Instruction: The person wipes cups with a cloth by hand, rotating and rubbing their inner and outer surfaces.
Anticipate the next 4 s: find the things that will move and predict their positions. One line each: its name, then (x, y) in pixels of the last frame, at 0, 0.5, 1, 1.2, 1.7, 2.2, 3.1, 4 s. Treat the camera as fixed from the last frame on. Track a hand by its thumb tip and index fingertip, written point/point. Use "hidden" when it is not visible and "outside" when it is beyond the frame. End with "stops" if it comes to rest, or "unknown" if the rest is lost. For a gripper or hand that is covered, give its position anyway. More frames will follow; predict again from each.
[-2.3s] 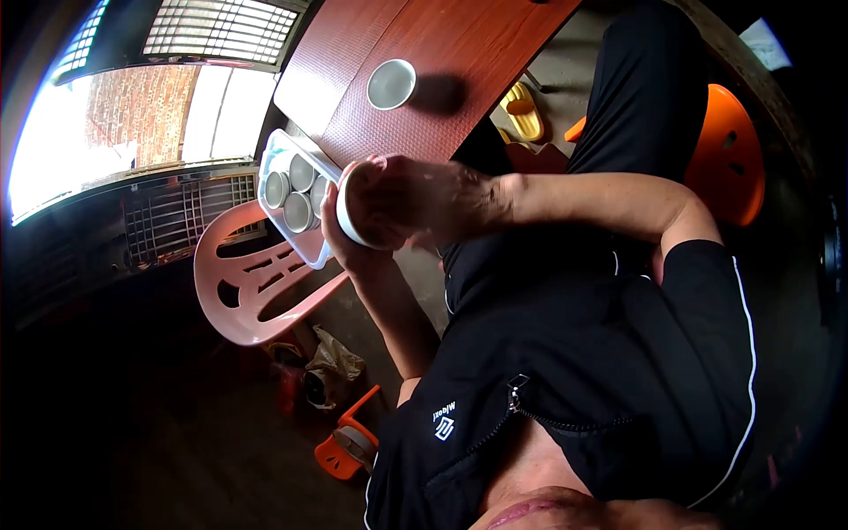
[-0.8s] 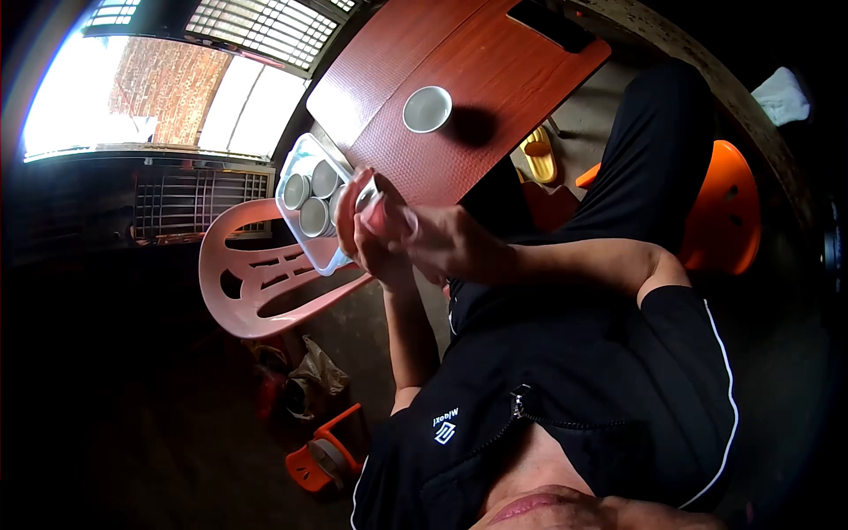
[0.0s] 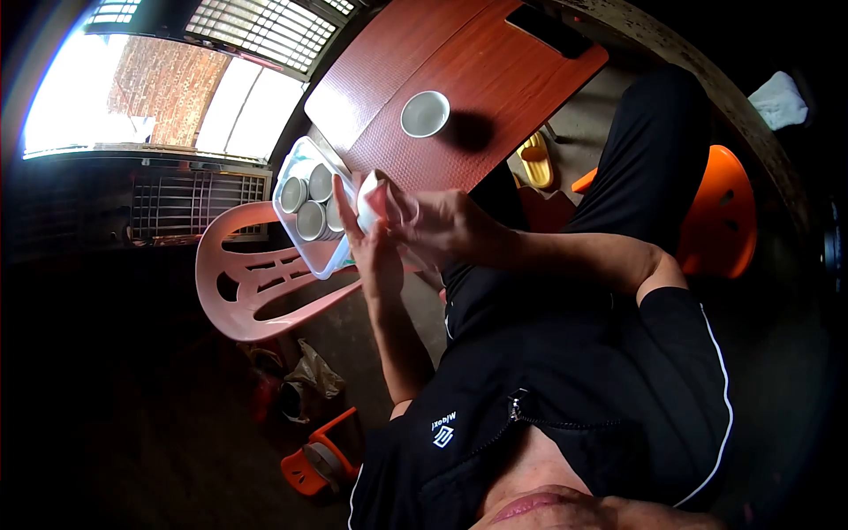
pink cloth: (398, 215) (406, 239) (397, 221) (400, 226) (391, 223) (391, 226) (400, 240) (402, 200)
white ceramic cup: (376, 200) (385, 229) (376, 209) (387, 210) (376, 201) (369, 210) (378, 213) (391, 179)
left hand: (359, 221)/(359, 180) (350, 211)/(394, 193) (366, 222)/(372, 191) (353, 207)/(385, 181) (354, 218)/(364, 181) (355, 227)/(359, 190) (345, 215)/(374, 185) (376, 200)/(375, 170)
right hand: (398, 250)/(388, 227) (417, 289)/(379, 251) (398, 233)/(383, 224) (410, 249)/(386, 232) (407, 244)/(391, 230) (401, 259)/(384, 240) (411, 252)/(381, 235) (410, 233)/(398, 208)

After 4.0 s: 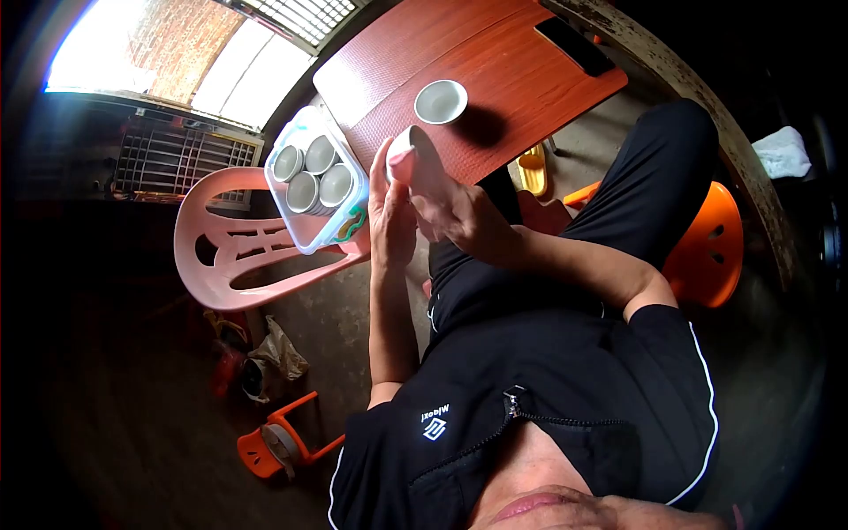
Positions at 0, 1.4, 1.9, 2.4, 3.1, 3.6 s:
pink cloth: (419, 179) (407, 204) (423, 203) (414, 232) (400, 208) (426, 179)
white ceramic cup: (408, 156) (407, 175) (413, 193) (399, 200) (395, 180) (404, 181)
left hand: (392, 174)/(392, 145) (376, 167)/(403, 153) (393, 171)/(409, 165) (375, 170)/(402, 165) (383, 170)/(394, 153) (390, 183)/(382, 158)
right hand: (421, 213)/(413, 186) (421, 216)/(401, 210) (426, 225)/(401, 210) (417, 239)/(405, 226) (413, 225)/(402, 217) (415, 161)/(397, 154)

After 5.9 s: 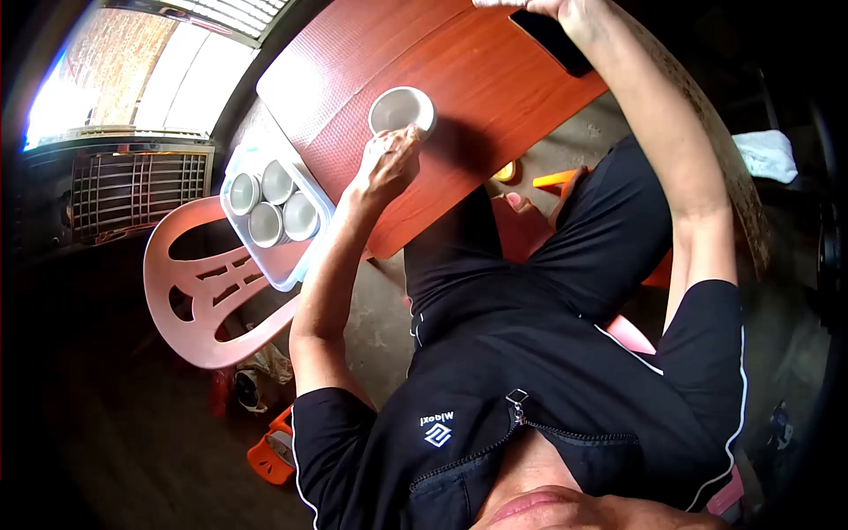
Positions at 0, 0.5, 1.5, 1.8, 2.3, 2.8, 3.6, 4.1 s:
pink cloth: (510, 3) outside outside outside outside outside (419, 19) (431, 52)
white ceramic cup: (242, 193) (242, 193) (242, 193) (242, 193) (240, 193) (220, 177) (418, 51) (422, 69)
left hand: (408, 141)/(415, 140) (356, 146)/(336, 117) unknown
right hand: outside outside outside outside outside outside (427, 52)/(401, 25) (415, 82)/(397, 29)

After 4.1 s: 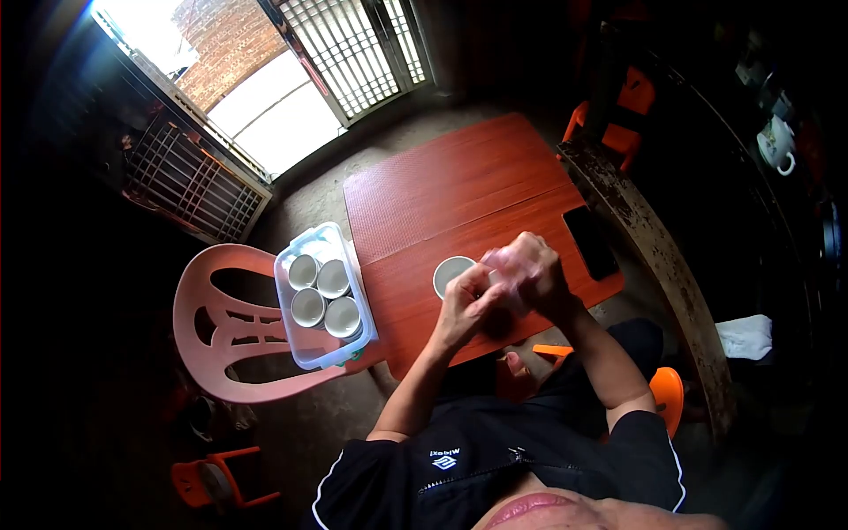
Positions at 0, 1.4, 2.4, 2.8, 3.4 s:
pink cloth: (510, 269) (519, 272) (500, 271) (530, 269) (512, 287)
white ceramic cup: (501, 281) (500, 289) (502, 292) (521, 294) (507, 306)
left hand: (502, 283)/(498, 277) (478, 285)/(502, 269) (500, 318)/(501, 305) (509, 333)/(515, 317) (513, 329)/(516, 298)
right hand: (492, 285)/(496, 244) (513, 278)/(497, 261) (485, 290)/(483, 271) (500, 282)/(496, 264) (499, 294)/(490, 277)

